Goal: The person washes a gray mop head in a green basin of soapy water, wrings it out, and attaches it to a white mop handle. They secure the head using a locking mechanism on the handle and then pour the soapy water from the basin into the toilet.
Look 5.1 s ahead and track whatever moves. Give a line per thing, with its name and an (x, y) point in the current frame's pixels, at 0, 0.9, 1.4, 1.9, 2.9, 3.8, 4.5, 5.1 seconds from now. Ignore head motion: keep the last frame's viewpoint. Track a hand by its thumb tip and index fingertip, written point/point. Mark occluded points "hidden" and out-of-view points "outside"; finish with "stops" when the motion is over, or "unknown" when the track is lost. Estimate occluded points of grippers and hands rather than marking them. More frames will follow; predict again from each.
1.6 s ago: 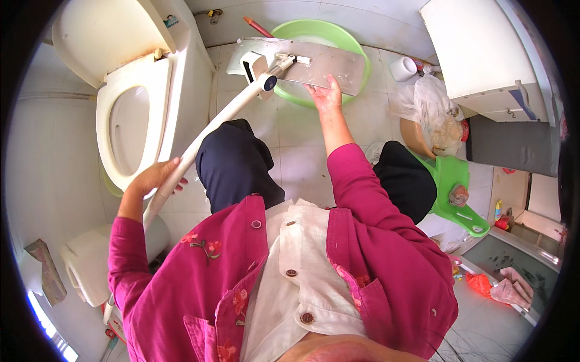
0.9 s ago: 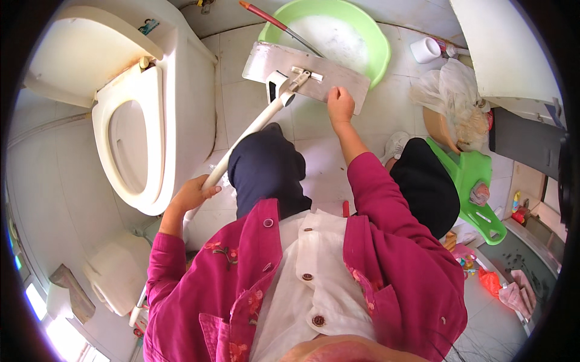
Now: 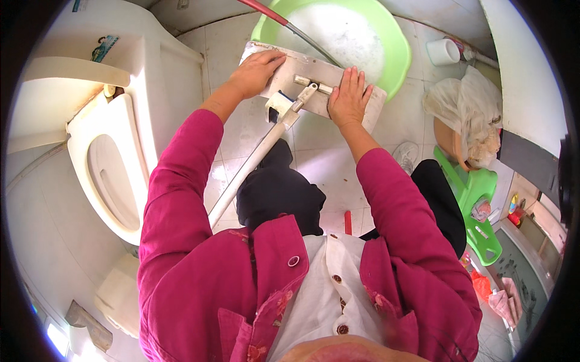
left hand: (274, 74)/(286, 60) (280, 74)/(291, 59) (281, 75)/(290, 61) (283, 77)/(292, 62) (284, 76)/(294, 64) (266, 64)/(267, 48) (275, 65)/(273, 49) (269, 64)/(263, 45)

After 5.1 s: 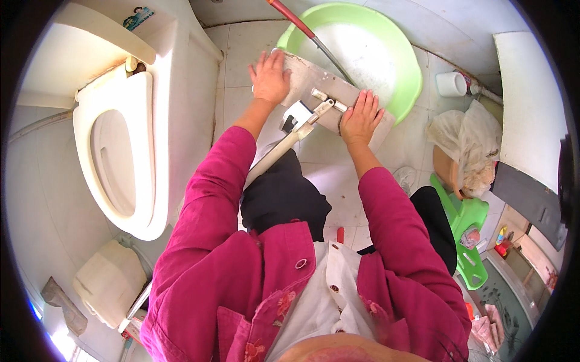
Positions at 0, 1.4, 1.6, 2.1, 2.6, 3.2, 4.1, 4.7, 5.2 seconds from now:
left hand: (289, 74)/(286, 55) (310, 83)/(311, 61) stops
right hand: (351, 109)/(365, 92) (348, 109)/(364, 96) (345, 113)/(359, 100) (353, 106)/(357, 97) (368, 115)/(376, 109) (356, 120)/(358, 109) (337, 132)/(334, 117) (333, 92)/(334, 88) (331, 94)/(332, 92)

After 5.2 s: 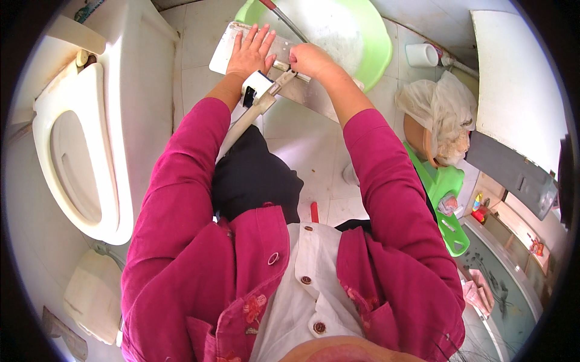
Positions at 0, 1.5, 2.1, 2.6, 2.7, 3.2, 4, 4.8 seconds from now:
right hand: (294, 64)/(295, 62) (317, 92)/(336, 75) (335, 103)/(345, 89) (335, 99)/(336, 89) (341, 97)/(343, 86) (327, 88)/(342, 73) (250, 51)/(261, 60) (268, 76)/(258, 64)

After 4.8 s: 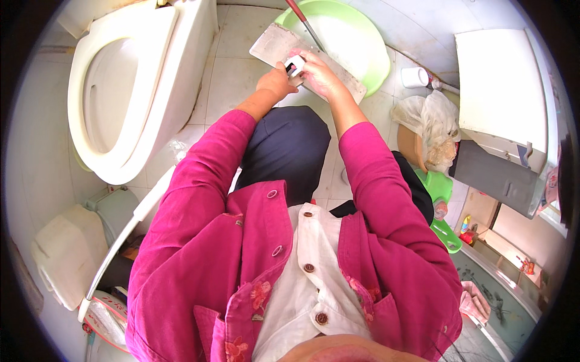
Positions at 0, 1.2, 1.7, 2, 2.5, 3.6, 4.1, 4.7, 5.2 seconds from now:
left hand: (297, 91)/(281, 73) (299, 91)/(283, 73) (299, 91)/(283, 73) (298, 91)/(283, 73) (299, 92)/(282, 73) (292, 91)/(283, 78) (290, 100)/(282, 95) stops
right hand: (300, 62)/(292, 53) (296, 58)/(289, 56) (297, 58)/(290, 55) (297, 57)/(290, 55) (300, 56)/(291, 54) (309, 64)/(307, 63) (301, 76)/(302, 74) (304, 78)/(304, 77) (300, 92)/(301, 91)

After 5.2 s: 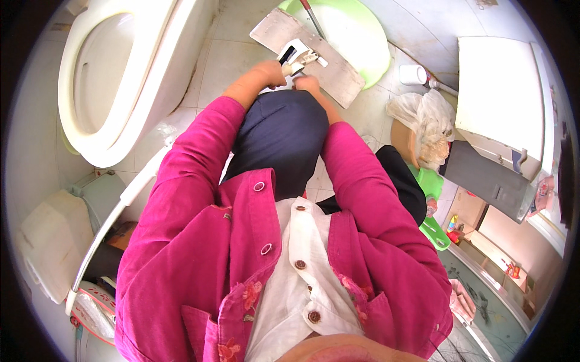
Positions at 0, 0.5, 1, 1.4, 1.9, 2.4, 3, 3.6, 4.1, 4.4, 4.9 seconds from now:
left hand: (285, 86)/(277, 82) (282, 84)/(277, 83) (281, 84)/(276, 83) (283, 85)/(275, 83) (284, 84)/(276, 74) (257, 51)/(264, 58) (262, 46)/(267, 62) (263, 42)/(271, 57) (261, 41)/(273, 56) stops
right hand: (293, 79)/(293, 78) (302, 66)/(299, 62) (300, 65)/(297, 62) (295, 76)/(294, 65) (308, 53)/(309, 45) (291, 40)/(289, 33) stops

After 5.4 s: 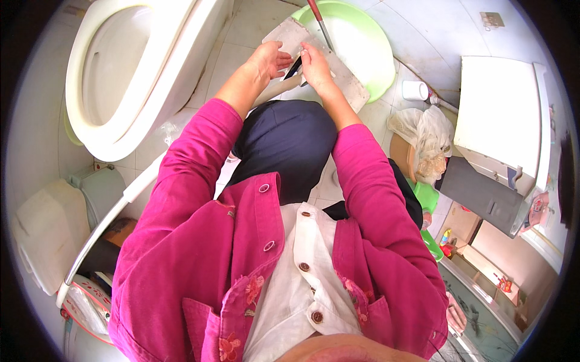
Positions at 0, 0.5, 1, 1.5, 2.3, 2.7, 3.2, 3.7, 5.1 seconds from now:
left hand: (280, 43)/(290, 57) (282, 40)/(291, 55) (286, 36)/(292, 51) (308, 33)/(310, 46) (267, 35)/(281, 44) (272, 49)/(289, 53) (263, 49)/(263, 53) (289, 85)/(294, 74) (289, 96)/(293, 78)
right hand: (302, 51)/(302, 43) (303, 52)/(302, 44) (303, 52)/(302, 44) (304, 52)/(302, 45) (310, 49)/(305, 44) (309, 49)/(303, 45) (317, 51)/(315, 45) (333, 101)/(331, 95) (337, 149)/(334, 145)

